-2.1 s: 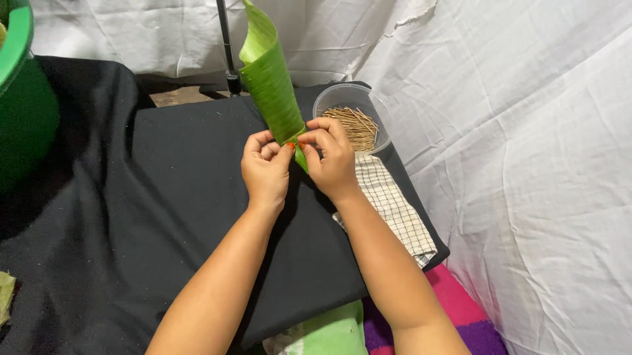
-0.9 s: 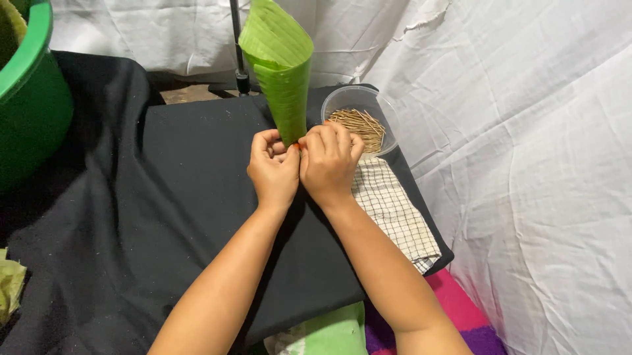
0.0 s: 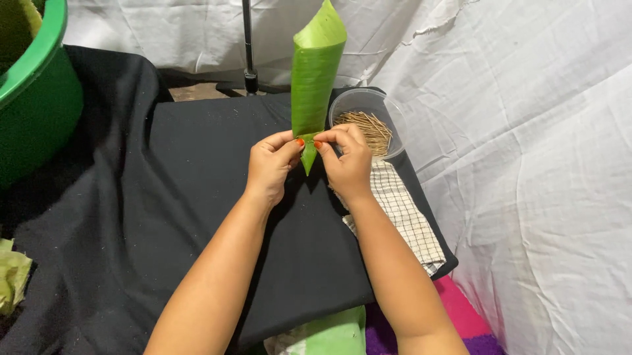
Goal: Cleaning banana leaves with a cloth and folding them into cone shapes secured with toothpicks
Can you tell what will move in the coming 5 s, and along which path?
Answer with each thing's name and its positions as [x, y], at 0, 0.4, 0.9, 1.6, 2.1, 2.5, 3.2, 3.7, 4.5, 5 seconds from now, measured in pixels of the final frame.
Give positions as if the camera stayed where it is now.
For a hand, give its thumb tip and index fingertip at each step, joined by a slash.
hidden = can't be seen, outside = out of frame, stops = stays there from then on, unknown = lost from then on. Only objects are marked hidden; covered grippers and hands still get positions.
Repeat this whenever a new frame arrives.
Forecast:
green banana leaf cone: [315, 84] [315, 86] [315, 87] [314, 86] [313, 84] [314, 83] [308, 85] [302, 79] [299, 81] [301, 92]
left hand: [304, 142]/[305, 131] [306, 142]/[304, 132] [310, 151]/[309, 141] [309, 147]/[309, 136] [311, 147]/[310, 134] [309, 145]/[310, 133] [305, 145]/[303, 139] [309, 144]/[303, 142] [309, 144]/[298, 147] [307, 142]/[297, 139]
right hand: [317, 139]/[316, 140] [317, 139]/[319, 139] [316, 146]/[318, 146] [320, 141]/[321, 140] [319, 139]/[324, 126] [319, 142]/[322, 137] [319, 134]/[315, 138] [315, 138]/[315, 140] [317, 138]/[318, 141] [322, 143]/[321, 146]

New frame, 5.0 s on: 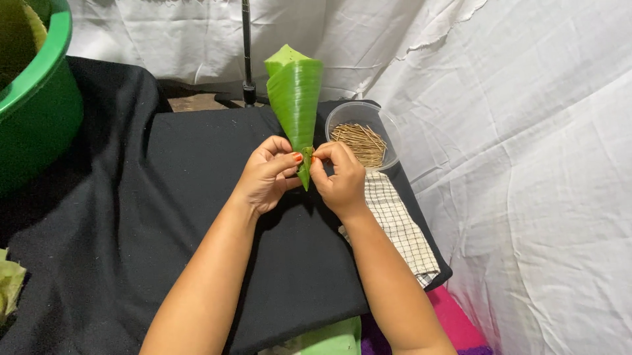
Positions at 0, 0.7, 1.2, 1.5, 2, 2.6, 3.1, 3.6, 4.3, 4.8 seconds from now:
green banana leaf cone: [295, 106] [320, 100] [310, 86] [322, 84] [334, 102] [292, 106] [303, 110] [329, 114] [346, 103] [324, 108]
left hand: [300, 155]/[291, 151] [306, 163]/[296, 153] [308, 165]/[302, 157] [310, 168]/[305, 155] [300, 152]/[303, 143] [304, 150]/[301, 147] [308, 152]/[305, 150] [309, 159]/[304, 153] [313, 166]/[307, 131] [289, 145]/[288, 144]
right hand: [315, 156]/[315, 159] [312, 158]/[311, 158] [305, 156]/[307, 153] [312, 150]/[311, 154] [324, 148]/[321, 145] [314, 150]/[312, 146] [319, 154]/[319, 157] [331, 153]/[336, 152] [324, 154]/[327, 153] [337, 149]/[335, 156]

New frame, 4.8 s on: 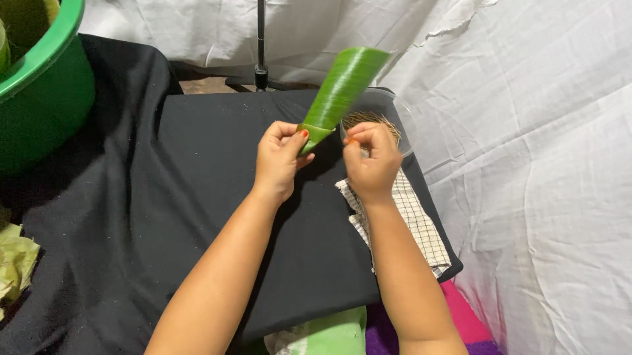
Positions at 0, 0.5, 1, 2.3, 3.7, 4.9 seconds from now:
green banana leaf cone: [341, 96] [324, 87] [331, 88] [343, 97] stops
left hand: [303, 133]/[302, 132] [303, 131]/[296, 131] [307, 134]/[297, 118] [317, 142]/[302, 126] [316, 144]/[319, 131] [316, 142]/[321, 133]
right hand: [353, 138]/[351, 146] [333, 139]/[325, 141] [332, 140]/[338, 145] [325, 142]/[350, 145] [335, 144]/[344, 156] [336, 138]/[339, 160]

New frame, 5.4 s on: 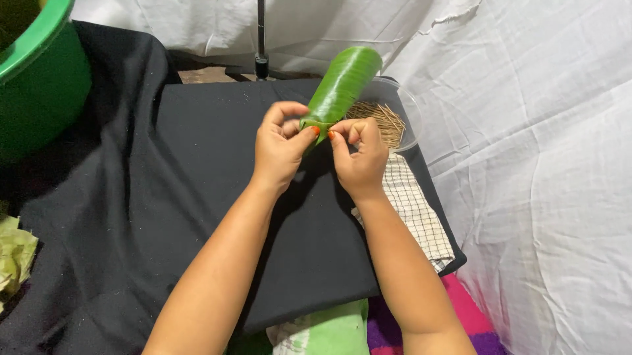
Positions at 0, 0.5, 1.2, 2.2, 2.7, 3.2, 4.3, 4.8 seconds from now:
green banana leaf cone: [343, 91] [341, 95] [341, 95] [342, 93] [379, 119] [386, 132] [393, 128] [313, 99]
left hand: [316, 130]/[309, 110] [313, 131]/[300, 117] [315, 141]/[299, 122] [319, 136]/[301, 116] [338, 185]/[335, 151] [349, 204]/[340, 194] [320, 148]/[323, 161] [229, 104]/[271, 138]
right hand: [333, 130]/[350, 148] [334, 132]/[355, 141] [329, 137]/[355, 144] [332, 134]/[363, 133] [360, 129]/[399, 102] [364, 153]/[365, 122] [457, 152]/[405, 86] [398, 75]/[335, 36]

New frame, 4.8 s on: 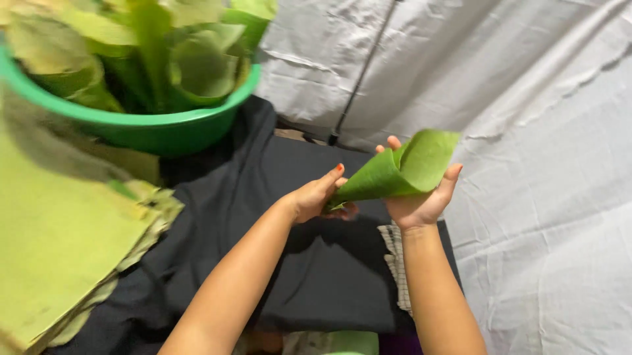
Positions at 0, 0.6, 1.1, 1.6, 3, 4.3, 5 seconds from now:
green banana leaf cone: [397, 170] [236, 56] [184, 29] [192, 63] [186, 83] [171, 73] [166, 87]
left hand: [340, 164]/[357, 190] [196, 84]/[236, 112] [156, 61]/[177, 61] [171, 100]/[166, 61] [152, 81]/[150, 74] [143, 71]/[147, 69] [122, 68]/[126, 59]
right hand: [459, 165]/[419, 136] [295, 41]/[253, 21] outside [221, 43]/[201, 39] [182, 66]/[208, 67] [185, 53]/[182, 45] [194, 51]/[187, 56]

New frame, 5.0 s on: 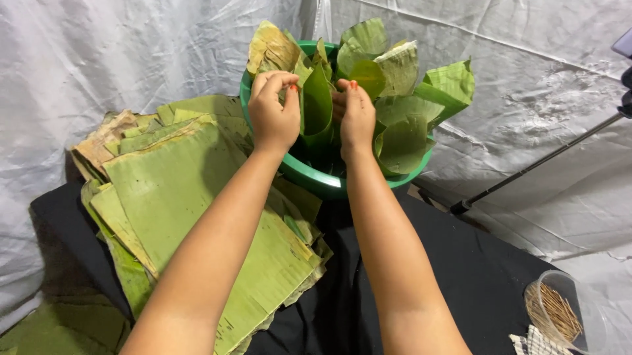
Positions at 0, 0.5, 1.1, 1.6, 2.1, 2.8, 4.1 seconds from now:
flat pale green banana leaf: [196, 222] [196, 222] [196, 222] [197, 251] [200, 262] [227, 303] [439, 324]
flat yellow banana leaf: hidden hidden hidden hidden hidden [152, 263] [202, 242]
left hand: [290, 87]/[298, 80] [182, 139]/[174, 125] [156, 186]/[132, 152] [148, 174]/[136, 165] [125, 185]/[127, 183] [123, 219]/[120, 214] [334, 290]/[344, 278]
right hand: [354, 82]/[339, 82] [367, 130]/[362, 114] [210, 316]/[202, 301] [218, 344]/[203, 329] [259, 348]/[260, 348] [328, 333]/[326, 314] outside

